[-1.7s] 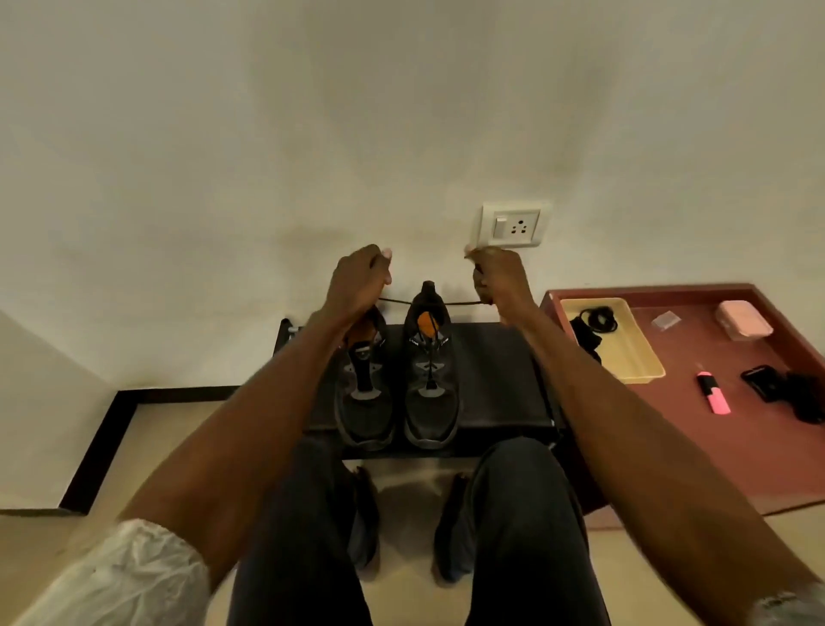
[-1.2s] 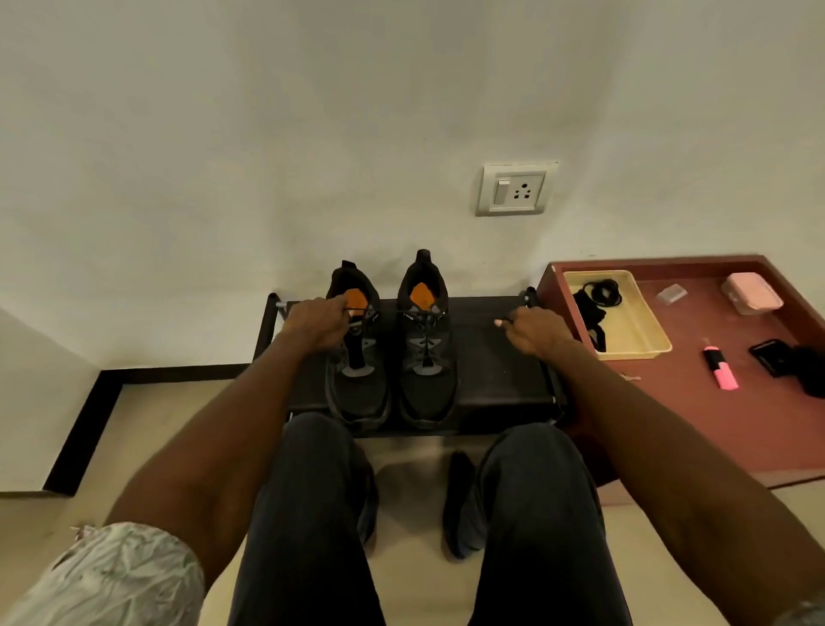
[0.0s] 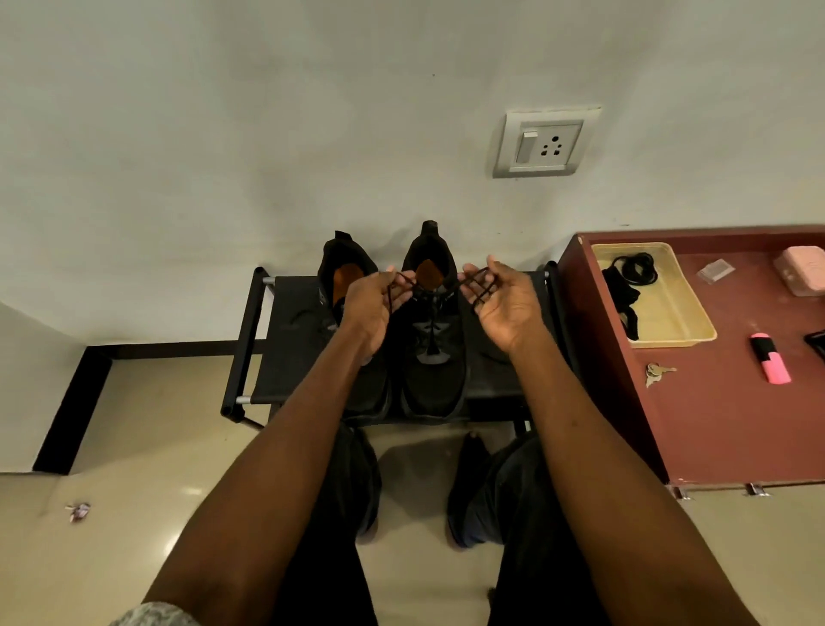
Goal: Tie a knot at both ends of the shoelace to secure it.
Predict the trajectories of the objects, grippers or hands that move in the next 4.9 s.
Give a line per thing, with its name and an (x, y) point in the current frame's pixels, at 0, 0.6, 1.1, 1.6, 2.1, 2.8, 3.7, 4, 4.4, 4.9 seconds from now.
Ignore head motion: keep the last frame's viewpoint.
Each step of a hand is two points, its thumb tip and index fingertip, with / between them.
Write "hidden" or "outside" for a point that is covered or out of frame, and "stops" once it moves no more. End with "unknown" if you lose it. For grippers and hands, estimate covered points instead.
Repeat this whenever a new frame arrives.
black shoelace: (434, 298) (434, 300) (434, 297) (433, 310) (433, 274) (435, 268) (439, 260) (436, 269) (439, 269) (432, 272)
left hand: (392, 273)/(403, 285) (392, 262)/(394, 273) (387, 268)/(395, 286) (416, 311)/(415, 330) (407, 256)/(425, 251) (423, 252)/(415, 248) (440, 267)/(439, 261) (443, 275)/(442, 268) (433, 262)/(433, 269) (430, 277)/(421, 292)
right hand: (485, 261)/(485, 275) (489, 267)/(496, 276) (497, 269)/(491, 287) (448, 315)/(462, 325) (456, 252)/(439, 254) (452, 261)/(448, 249) (436, 272)/(444, 255) (440, 282)/(444, 271) (436, 288)/(448, 277) (443, 287)/(447, 282)

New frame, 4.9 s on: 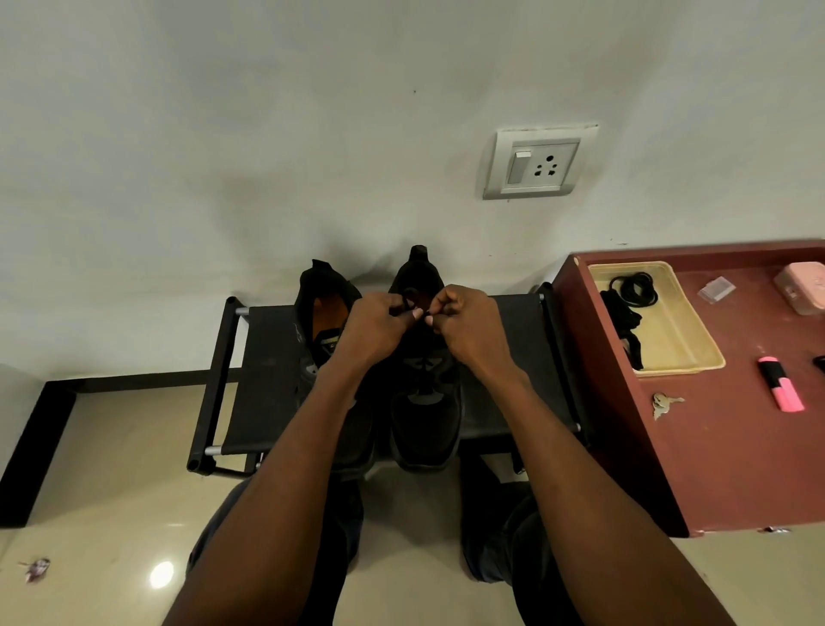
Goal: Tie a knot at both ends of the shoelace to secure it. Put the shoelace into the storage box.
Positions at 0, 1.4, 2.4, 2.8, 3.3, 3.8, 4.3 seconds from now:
black shoelace: (419, 310) (425, 316) (422, 331) (421, 326) (418, 338) stops
left hand: (418, 310)/(408, 326) (368, 299)/(372, 282) (359, 310)/(366, 281) (360, 319)/(376, 311) (396, 415)/(407, 427) (438, 384)/(444, 387) (609, 336)/(607, 317)
right hand: (432, 320)/(436, 318) (491, 308)/(495, 305) (497, 296)/(503, 302) (469, 319)/(464, 327) (430, 408)/(442, 422) (480, 381)/(479, 392) (673, 349)/(667, 342)

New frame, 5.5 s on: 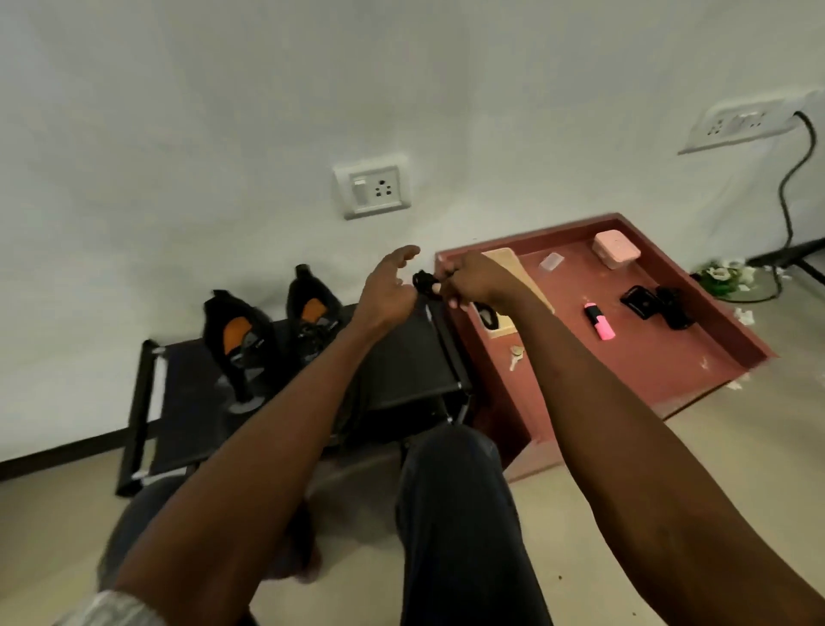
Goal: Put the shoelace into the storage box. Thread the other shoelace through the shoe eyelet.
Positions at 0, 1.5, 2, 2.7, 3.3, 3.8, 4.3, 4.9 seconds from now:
black shoelace: (427, 284) (250, 508) (207, 500) (214, 443) (265, 488) (288, 507) (289, 505) (297, 501)
left hand: (401, 292)/(414, 252) (149, 458)/(149, 468) (199, 476)/(207, 485) (200, 428)/(206, 440) (211, 414)/(213, 425) (207, 410)/(211, 419) (201, 410)/(203, 415) (207, 424)/(224, 409)
right hand: (441, 290)/(442, 294) (247, 456)/(251, 473) (190, 512)/(196, 486) (211, 435)/(207, 441) (237, 413)/(225, 423) (214, 431)/(201, 421) (213, 426)/(212, 406) (248, 399)/(236, 409)

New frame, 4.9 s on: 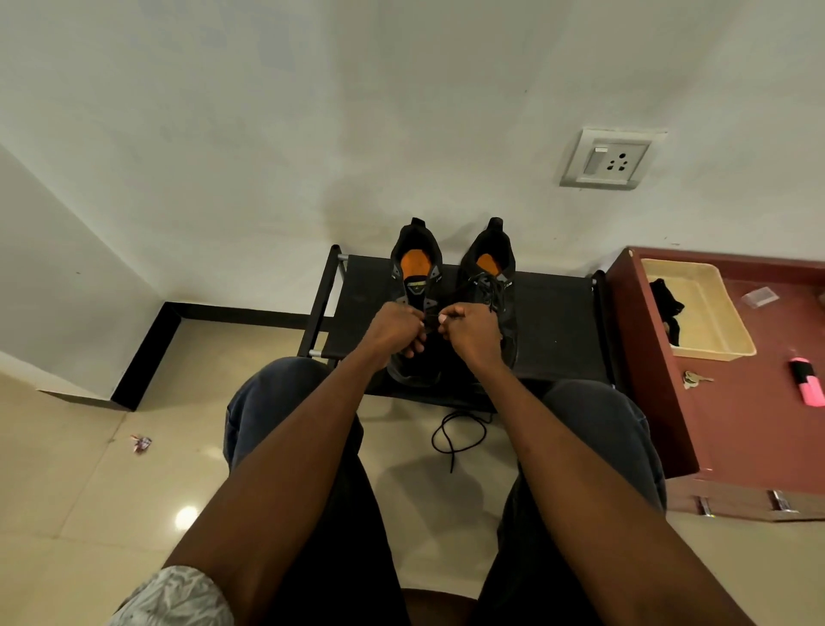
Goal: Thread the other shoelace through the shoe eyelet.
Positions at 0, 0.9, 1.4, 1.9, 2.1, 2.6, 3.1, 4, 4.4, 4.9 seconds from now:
black shoelace: (458, 419) (462, 420) (462, 418) (461, 416) (462, 417) (453, 418) (454, 419) (422, 418) (407, 403) (432, 413)
left hand: (410, 325)/(422, 319) (405, 328)/(425, 316) (413, 330)/(428, 318) (420, 328)/(426, 320) (422, 327)/(426, 327) (406, 400)/(407, 409) (395, 385)/(386, 387) (411, 402)/(402, 406) (394, 439)/(380, 440) (419, 344)/(417, 343)
right hand: (444, 319)/(435, 322) (446, 320)/(445, 337) (444, 321)/(443, 339) (434, 325)/(428, 330) (433, 318)/(434, 327) (427, 313)/(449, 323) (436, 355)/(444, 366) (422, 317)/(442, 319) (422, 318)/(445, 325) (423, 319)/(444, 327)

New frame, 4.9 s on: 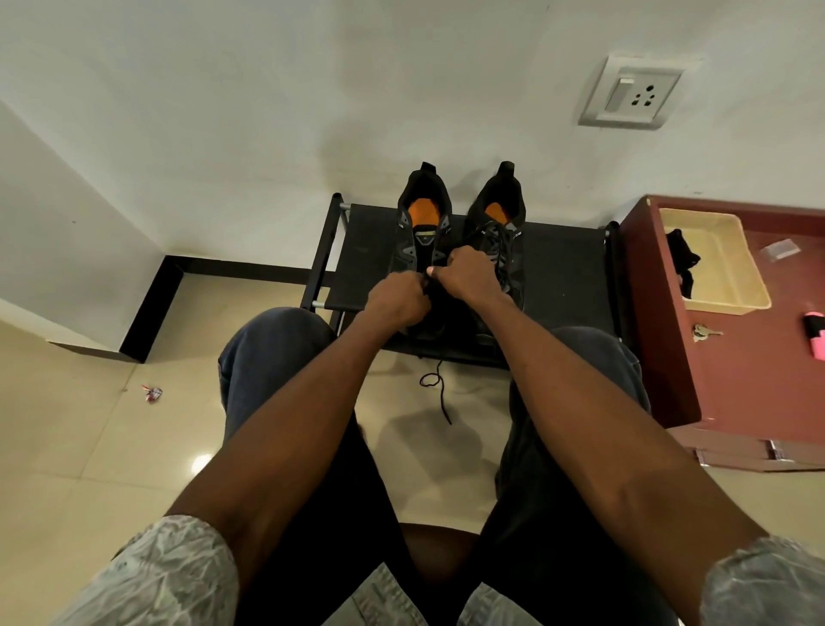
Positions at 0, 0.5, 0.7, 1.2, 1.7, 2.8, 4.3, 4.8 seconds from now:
black shoelace: (436, 364) (405, 359) (416, 359) (421, 359) (417, 362) (425, 298) (426, 281) (419, 273)
left hand: (424, 294)/(422, 294) (403, 361)/(393, 360) (423, 311)/(407, 309) (425, 301)/(417, 304) (419, 307)/(416, 310) (414, 275)/(412, 286) (399, 261)/(410, 264) (407, 258)/(405, 254)
right hand: (428, 269)/(450, 278) (426, 268)/(444, 280) (430, 287)/(445, 294) (444, 306)/(446, 316) (445, 277)/(449, 274) (423, 276)/(415, 275) (451, 268)/(445, 269) (422, 265)/(415, 266)

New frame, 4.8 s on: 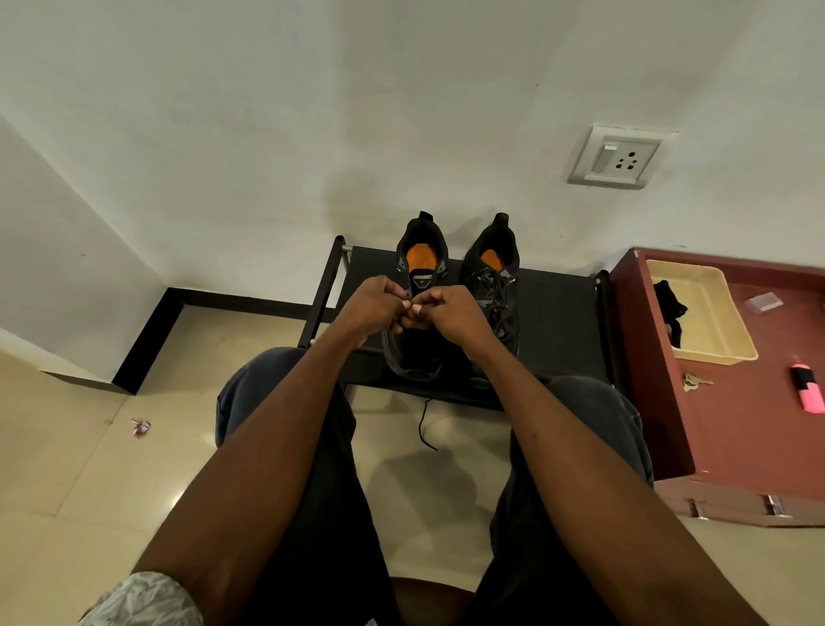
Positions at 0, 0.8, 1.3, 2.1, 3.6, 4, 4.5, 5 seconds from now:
black shoelace: (416, 316) (404, 325) (408, 323) (409, 319) (402, 326) (390, 252) (390, 243) (415, 328)
left hand: (405, 301)/(404, 297) (389, 309)/(397, 314) (395, 316)/(404, 310) (402, 318)/(400, 311) (395, 325)/(394, 330) (369, 209)/(370, 192) (380, 184)/(388, 181) (402, 322)/(391, 328)
right hand: (420, 309)/(413, 309) (427, 306)/(427, 311) (417, 316)/(413, 317) (428, 320)/(414, 320) (411, 342)/(417, 285) (413, 342)/(427, 285) (413, 340)/(426, 285) (428, 333)/(441, 324)

